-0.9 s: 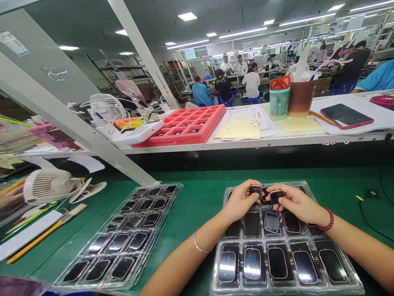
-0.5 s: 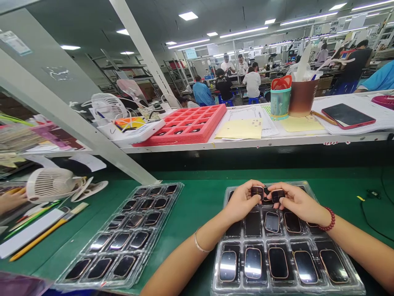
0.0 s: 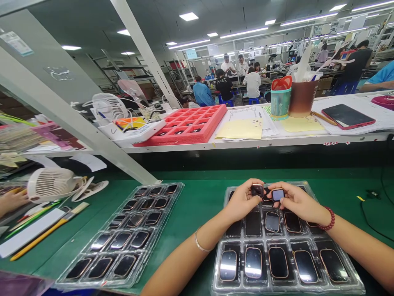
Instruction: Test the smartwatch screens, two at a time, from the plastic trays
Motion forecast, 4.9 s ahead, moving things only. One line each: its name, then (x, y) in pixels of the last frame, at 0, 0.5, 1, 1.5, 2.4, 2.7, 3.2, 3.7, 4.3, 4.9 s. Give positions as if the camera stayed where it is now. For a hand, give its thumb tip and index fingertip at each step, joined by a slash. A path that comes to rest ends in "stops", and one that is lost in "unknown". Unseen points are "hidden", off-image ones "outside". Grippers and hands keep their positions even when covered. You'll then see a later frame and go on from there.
right hand: (280, 202)/(268, 190) (279, 199)/(269, 190) (278, 199)/(268, 191) (278, 198)/(270, 193) (278, 199)/(272, 191) (278, 201)/(271, 188) (278, 202)/(273, 195) (278, 197)/(275, 198) (280, 199)/(271, 188) (280, 196)/(271, 190)

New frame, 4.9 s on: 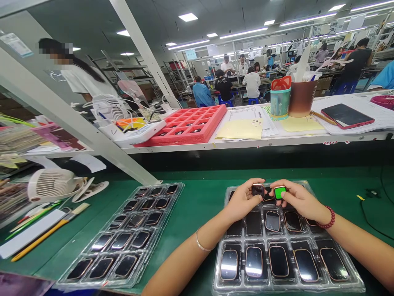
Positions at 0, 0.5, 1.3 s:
rose-gold smartwatch: (257, 190) (257, 189) (249, 178)
rose-gold smartwatch: (280, 192) (278, 191) (285, 176)
left hand: (264, 198)/(266, 183) (263, 199)/(263, 179) (242, 170)/(260, 183)
right hand: (280, 195)/(271, 189) (281, 201)/(269, 184) (290, 171)/(275, 182)

